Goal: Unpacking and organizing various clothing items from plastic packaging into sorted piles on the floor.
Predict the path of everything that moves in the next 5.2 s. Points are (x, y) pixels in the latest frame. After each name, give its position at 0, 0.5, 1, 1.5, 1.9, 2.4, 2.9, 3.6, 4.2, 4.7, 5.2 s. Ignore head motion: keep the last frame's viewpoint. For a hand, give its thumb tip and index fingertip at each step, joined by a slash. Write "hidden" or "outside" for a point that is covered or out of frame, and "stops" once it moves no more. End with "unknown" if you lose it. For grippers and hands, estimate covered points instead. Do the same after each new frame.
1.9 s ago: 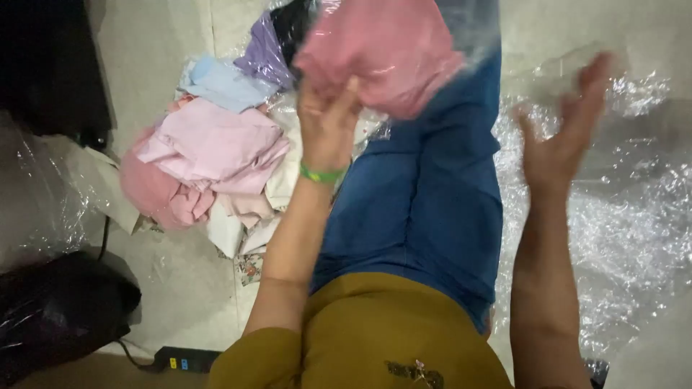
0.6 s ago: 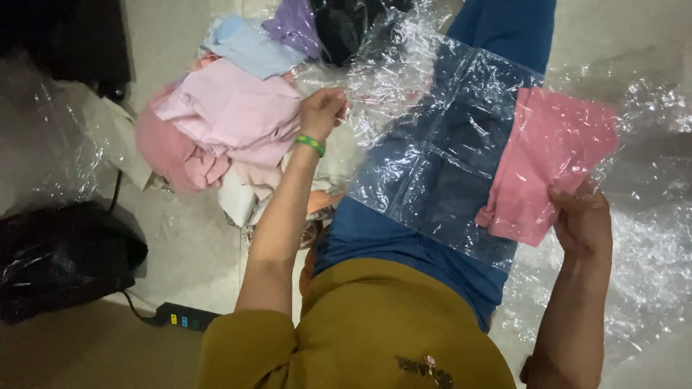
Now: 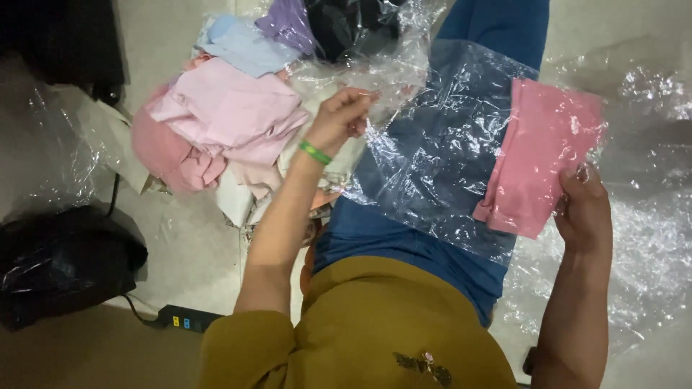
bright pink folded garment: (541, 153) (520, 155) (514, 156) (512, 154) (483, 132) (459, 137) (459, 122) (353, 103) (171, 104) (195, 105) (195, 105)
clear plastic bag: (465, 146) (459, 158) (438, 165) (446, 165) (489, 151) (520, 157) (523, 156) (595, 186) (550, 176) hidden hidden
purple folded garment: (285, 24) (285, 24) (285, 24) (285, 24) (285, 24) (285, 24) (285, 24) (285, 24) (285, 24) (267, 37) (432, 57)
clear plastic bag: hidden hidden hidden hidden hidden hidden hidden hidden hidden (282, 37) (391, 60)
left hand: (367, 100)/(372, 97) (399, 196)/(428, 124) (416, 206)/(470, 181) (488, 161)/(482, 141) (461, 128)/(473, 108) (439, 149)/(441, 111) (441, 144)/(455, 126) (343, 112)/(329, 60) (213, 107)/(197, 86) (294, 82)/(294, 74) (283, 51)/(292, 48)
right hand: (566, 175)/(567, 157) (557, 173)/(558, 149) (555, 165)/(552, 145) (553, 163)/(551, 143) (589, 142)/(588, 126) (581, 179)/(594, 156) (570, 223)/(605, 195) (591, 252)/(631, 268) (528, 167)/(551, 133) (417, 191)/(418, 164) (425, 166)/(433, 127)

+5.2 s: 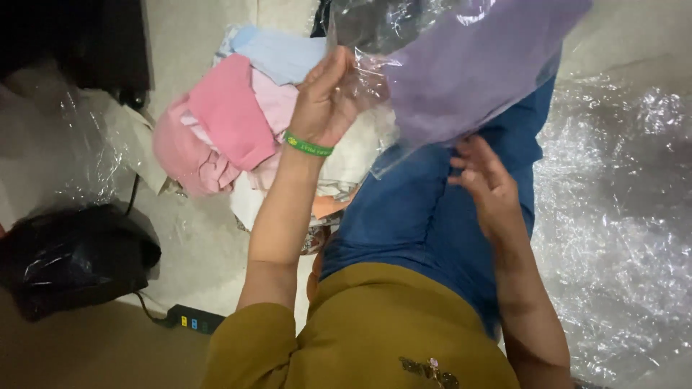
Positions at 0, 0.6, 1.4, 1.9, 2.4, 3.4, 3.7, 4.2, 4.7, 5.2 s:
purple folded garment: (476, 70) (520, 122) (541, 133) (545, 149) (547, 163) (549, 177) (539, 180) (535, 185) (526, 183) (517, 177)
clear plastic bag: (443, 70) (486, 117) (495, 113) (475, 118) (483, 130) (483, 143) (471, 144) (462, 162) (461, 152) (460, 152)
left hand: (337, 58)/(347, 56) (423, 124)/(389, 87) (364, 89)/(380, 73) (332, 95)/(333, 84) (385, 56)/(374, 74) (395, 107)/(389, 120) (352, 111)/(390, 123) (449, 189)/(466, 151) (437, 91)/(484, 109) (482, 170)/(476, 152)
right hand: (464, 176)/(472, 138) (535, 167)/(545, 152) (566, 166)/(572, 150) (569, 180)/(571, 168) (575, 183)/(582, 163) (577, 200)/(586, 176) (569, 200)/(574, 180) (570, 201)/(577, 174) (588, 196)/(585, 175) (571, 178)/(572, 160)

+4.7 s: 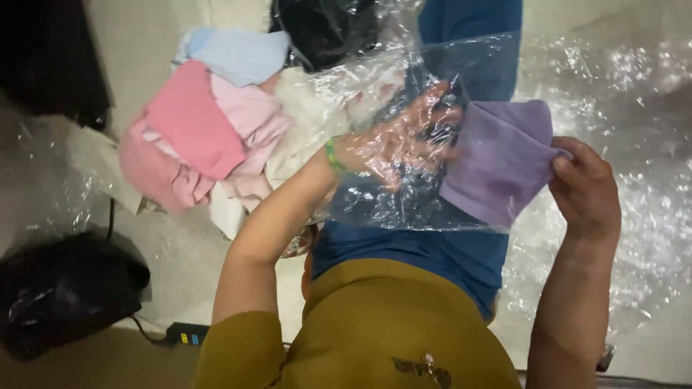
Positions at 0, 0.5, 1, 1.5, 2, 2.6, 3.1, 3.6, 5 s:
purple folded garment: (500, 160) (484, 156) (454, 149) (442, 116) (419, 141) (401, 135) (245, 160) (290, 136) (267, 150)
clear plastic bag: (427, 138) (429, 138) (456, 150) (469, 128) (470, 119) (493, 116) (498, 112) (614, 192) hidden
black folded garment: (327, 30) (327, 30) (327, 30) (327, 30) (327, 30) (327, 30) (327, 30) (327, 30) (314, 4)
clear plastic bag: (341, 30) (341, 30) (341, 30) (341, 30) (341, 30) (341, 30) (341, 30) (341, 30) (308, 18)
left hand: (390, 81)/(442, 92) (453, 153)/(446, 135) (436, 129)/(437, 109) (425, 128)/(416, 83) (409, 149)/(422, 123) (406, 123)/(403, 92) (253, 143)/(213, 115) (285, 129)/(258, 98) (259, 21)/(271, 15)
right hand: (559, 165)/(554, 144) (540, 149)/(540, 130) (585, 156)/(581, 141) (592, 158)/(603, 140) (576, 161)/(591, 132) (623, 139)/(618, 138) (603, 176)/(613, 176) (644, 227)/(686, 219) (520, 131)/(519, 113)

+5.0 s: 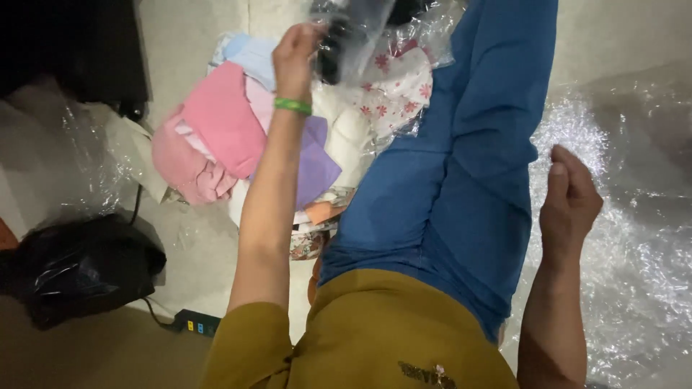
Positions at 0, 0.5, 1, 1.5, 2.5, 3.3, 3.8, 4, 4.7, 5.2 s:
black folded garment: (362, 19) (456, 64) (549, 134) (547, 160) (553, 168) (539, 173) (509, 187) (505, 186) (457, 184) (452, 181)
clear plastic bag: (355, 32) (427, 80) (506, 136) (485, 157) (495, 159) (477, 187) (453, 200) (455, 194) (485, 198) (486, 193)
left hand: (308, 31)/(320, 26) (363, 116)/(360, 116) (420, 171)/(373, 120) (330, 141)/(329, 136) (422, 69)/(403, 59) (358, 185)/(404, 183) (474, 169)/(464, 141) (471, 177)/(470, 139) (411, 209)/(392, 168) (448, 148)/(450, 115)
right hand: (557, 170)/(558, 151) (415, 185)/(440, 135) (520, 169)/(541, 149) (567, 208)/(564, 185) (579, 208)/(577, 177) (565, 223)/(574, 181) (571, 214)/(554, 179) (584, 180)/(571, 164) (555, 259)/(575, 225) (635, 167)/(632, 153)

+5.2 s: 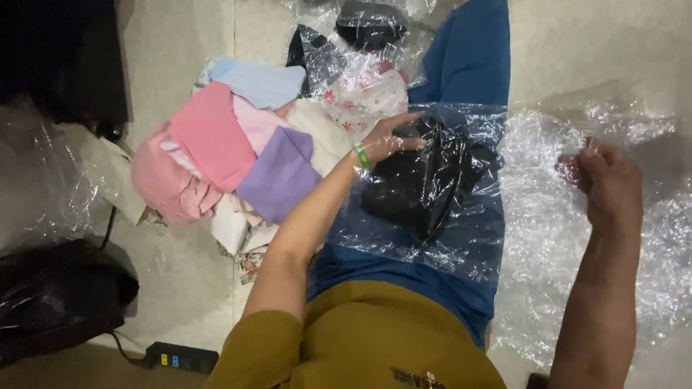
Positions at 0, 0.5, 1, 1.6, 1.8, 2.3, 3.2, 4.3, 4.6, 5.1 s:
black folded garment: (427, 178) (405, 151) (391, 83) (356, 76) (312, 75) (222, 49) (231, 58) stops
clear plastic bag: (460, 189) (486, 183) (493, 118) (489, 102) (486, 100) (566, 93) (564, 153) hidden hidden hidden
white garment with red flowers: (365, 99) (365, 99) (365, 99) (365, 99) (365, 99) (365, 99) (365, 99) (383, 128) (376, 115) (356, 116)
clear plastic bag: (362, 97) (362, 97) (362, 97) (362, 97) (362, 97) (362, 97) (362, 97) (378, 107) (363, 92) (343, 96)
dark garment in clear packaging: (370, 27) (370, 27) (370, 27) (370, 27) (370, 27) (370, 27) (353, 25) (432, 83) (409, 96) (409, 96)
left hand: (421, 148)/(421, 117) (383, 169)/(366, 131) (404, 108)/(398, 94) (386, 90)/(377, 79) (349, 83)/(344, 69) (238, 58)/(209, 61) (323, 58)/(311, 60) (431, 180)/(408, 130) (324, 116)/(340, 66) (261, 39)/(272, 50)
right hand: (587, 156)/(584, 145) (577, 227)/(608, 196) (628, 151)/(620, 147) (567, 196)/(593, 159) (577, 196)/(591, 165) (629, 198)/(653, 190) (521, 192)/(538, 174) (506, 156)/(524, 139) (513, 178)/(519, 158) (477, 170)/(473, 152)

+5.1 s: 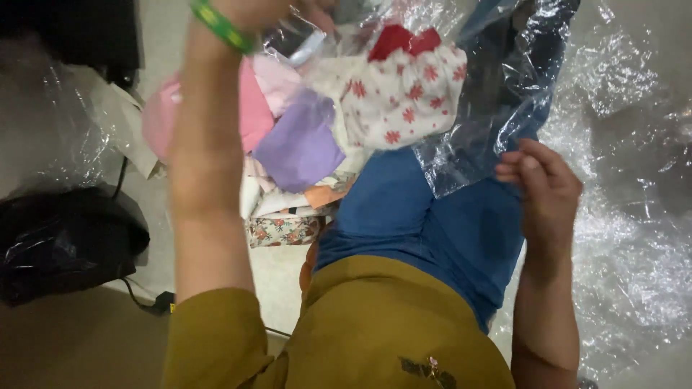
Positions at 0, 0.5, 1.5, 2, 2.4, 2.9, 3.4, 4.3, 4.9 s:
white garment with red flowers: (402, 92) (376, 120) (535, 141) (538, 145) (541, 151) (529, 141) (516, 146) (483, 129) (481, 139)
clear plastic bag: (384, 70) (375, 109) (484, 125) (483, 125) (473, 128) (463, 125) (464, 139) (540, 130) (568, 160)
left hand: outside/(319, 11) outside (340, 55)/(340, 45) (372, 102)/(342, 66) (381, 139)/(404, 136) (444, 110)/(487, 55) (462, 137)/(466, 128) (468, 152)/(462, 77) (457, 157)/(468, 87)
right hand: (527, 162)/(523, 142) (420, 142)/(405, 139) (572, 162)/(583, 140) (581, 161)/(591, 143) (581, 167)/(594, 144) (594, 160)/(578, 130) (576, 167)/(573, 143) (662, 179)/(691, 161) outside

